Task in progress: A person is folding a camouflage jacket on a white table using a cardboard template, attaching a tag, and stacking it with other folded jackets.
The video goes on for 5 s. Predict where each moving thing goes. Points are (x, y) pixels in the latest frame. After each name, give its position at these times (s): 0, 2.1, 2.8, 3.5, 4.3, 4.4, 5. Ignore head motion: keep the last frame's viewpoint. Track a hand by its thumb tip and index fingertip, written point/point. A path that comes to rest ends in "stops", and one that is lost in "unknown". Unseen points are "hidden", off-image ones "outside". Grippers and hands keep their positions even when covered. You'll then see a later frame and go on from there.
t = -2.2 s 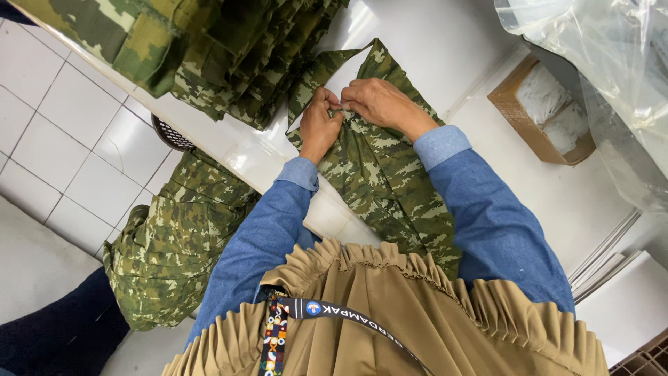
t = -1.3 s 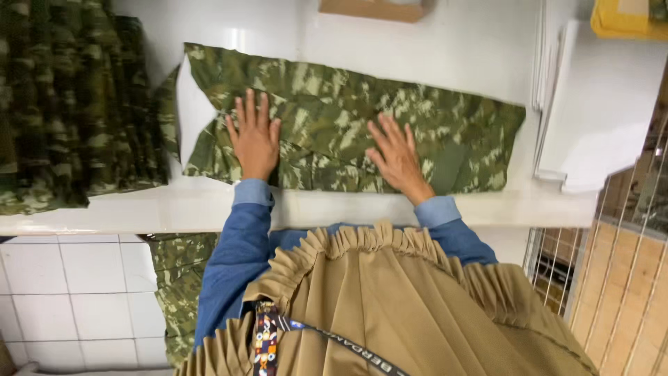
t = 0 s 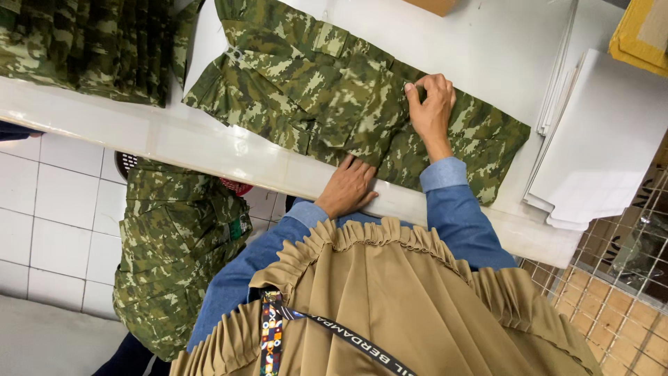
camouflage jacket: (355, 104) (271, 72) (312, 80) (334, 113) (381, 122) (380, 123) (376, 153)
white cardboard template: (206, 44) hidden hidden hidden hidden hidden (390, 100)
left hand: (379, 199)/(376, 176) (314, 157)/(318, 136) (311, 170)/(299, 172) (280, 88)/(281, 95) (357, 110)/(341, 100) (359, 109)/(350, 90) (376, 126)/(373, 99)
right hand: (403, 86)/(413, 87) (180, 21)/outside (381, 119)/(389, 132) (382, 70)/(385, 68) (360, 103)/(368, 70) (361, 100)/(367, 69) (375, 127)/(384, 115)

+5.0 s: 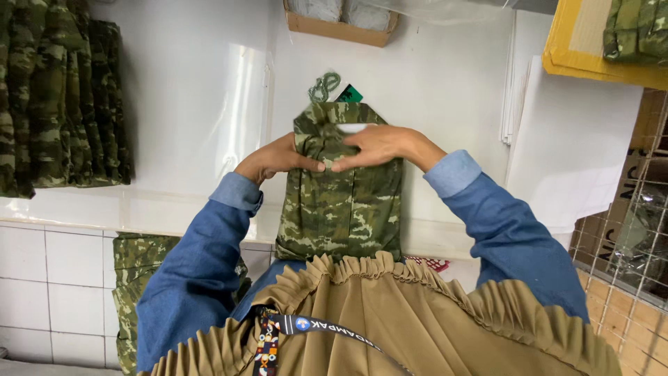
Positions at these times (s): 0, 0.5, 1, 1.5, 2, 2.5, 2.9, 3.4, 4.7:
camouflage jacket: (342, 188) (346, 187) (353, 184) (348, 183) (352, 183) (344, 173) (346, 177) (349, 187) (337, 185)
white cardboard template: (353, 128) (350, 126) (364, 129) (334, 126) (349, 124) (368, 116) (377, 117) (380, 126) (339, 126)
left hand: (334, 166)/(330, 135) (332, 148)/(328, 154) (349, 136)/(314, 160) (312, 127)/(315, 122) (321, 128)/(323, 128) (289, 123)/(293, 126) (305, 132)/(298, 115) (311, 151)/(309, 131) (300, 136)/(294, 146)
right hand: (330, 170)/(346, 148) (323, 142)/(323, 151) (345, 149)/(366, 156) (334, 138)/(345, 146) (320, 152)/(324, 162) (307, 132)/(316, 135) (305, 125)/(313, 128) (308, 135)/(316, 134) (313, 7)/(323, 24)

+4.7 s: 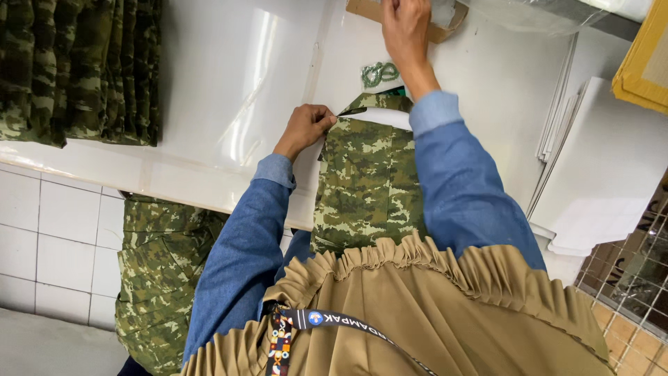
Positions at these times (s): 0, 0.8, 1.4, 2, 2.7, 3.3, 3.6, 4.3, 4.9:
camouflage jacket: (369, 178) (371, 181) (378, 179) (384, 189) (375, 182) (366, 175) (364, 171) stops
white cardboard template: (382, 118) (415, 124) (376, 114) (372, 113) (358, 113) (330, 116) (330, 116) (325, 110) (328, 109)
left hand: (340, 122)/(332, 132) (341, 119)/(337, 126) (337, 118)/(335, 120) (428, 143)/(431, 130) (413, 144)/(415, 130) (402, 136)/(395, 127) (393, 126)/(385, 130) (402, 118)/(395, 120) (403, 116)/(391, 121)
right hand: outside/(400, 9) (338, 106)/(336, 107) (380, 130)/(374, 116) (427, 146)/(439, 137) (433, 136)/(435, 148) (404, 111)/(416, 107) outside (400, 117)/(400, 117) (403, 103)/(399, 104)

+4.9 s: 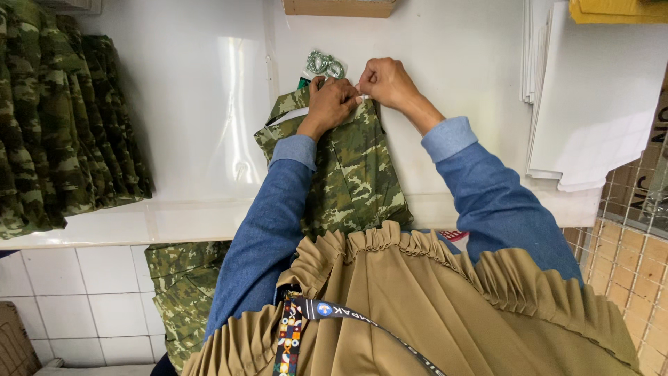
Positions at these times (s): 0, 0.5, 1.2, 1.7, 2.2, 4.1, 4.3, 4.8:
camouflage jacket: (342, 165) (332, 148) (279, 159) (276, 163) (285, 156) outside outside hidden
white cardboard template: (291, 116) (314, 83) hidden hidden hidden hidden hidden hidden
left hand: (367, 100)/(357, 108) (300, 162)/(253, 148) (278, 243)/(295, 247) (215, 49)/(198, 14) (260, 139)/(248, 120) (544, 171)/(552, 163) (403, 240)/(409, 235) (293, 314)/(293, 303)
right hand: (362, 88)/(358, 91) (387, 117)/(392, 102) (282, 180)/(279, 160) (226, 64)/(215, 70) (306, 147)/(312, 128) unknown

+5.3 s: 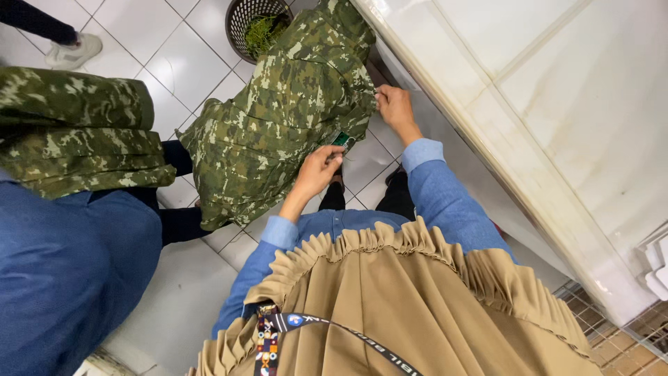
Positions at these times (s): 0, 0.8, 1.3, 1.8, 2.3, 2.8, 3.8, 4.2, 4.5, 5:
camouflage jacket: (282, 120) (366, 44) (460, 57) (602, 77) (583, 232) (495, 175) (491, 165) (506, 171) (499, 174) (514, 174)
left hand: (343, 167)/(346, 155) outside unknown
right hand: (371, 93)/(370, 90) (409, 136)/(360, 109) (471, 114)/(464, 73) outside outside/(654, 322) (585, 138)/(621, 126) (589, 154)/(583, 169) (599, 151)/(583, 166) (499, 160)/(500, 176) (507, 190)/(505, 193)

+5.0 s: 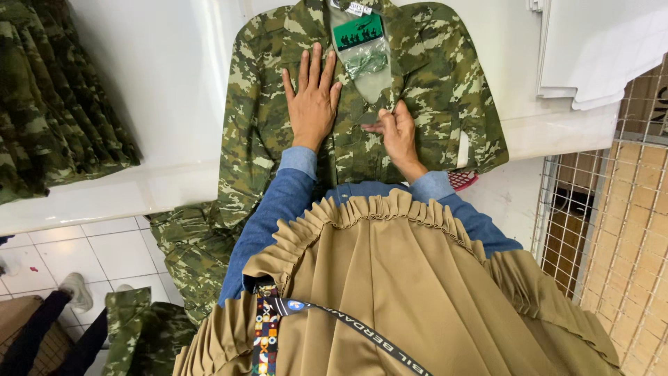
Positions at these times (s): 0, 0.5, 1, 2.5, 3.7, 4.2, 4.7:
camouflage jacket: (360, 110) (364, 112) (364, 112) (316, 131) (338, 101) (344, 121) (328, 99)
left hand: (341, 87)/(333, 57) (363, 102)/(334, 58) (354, 92)/(335, 55) outside (227, 4)/(222, 0) (280, 88)/(288, 97) (280, 109)/(258, 79)
right hand: (382, 113)/(383, 116) (357, 131)/(359, 132) (458, 246)/(457, 244) (261, 266)/(248, 248) outside/(482, 11) (509, 39)/(509, 33) (413, 71)/(426, 35)

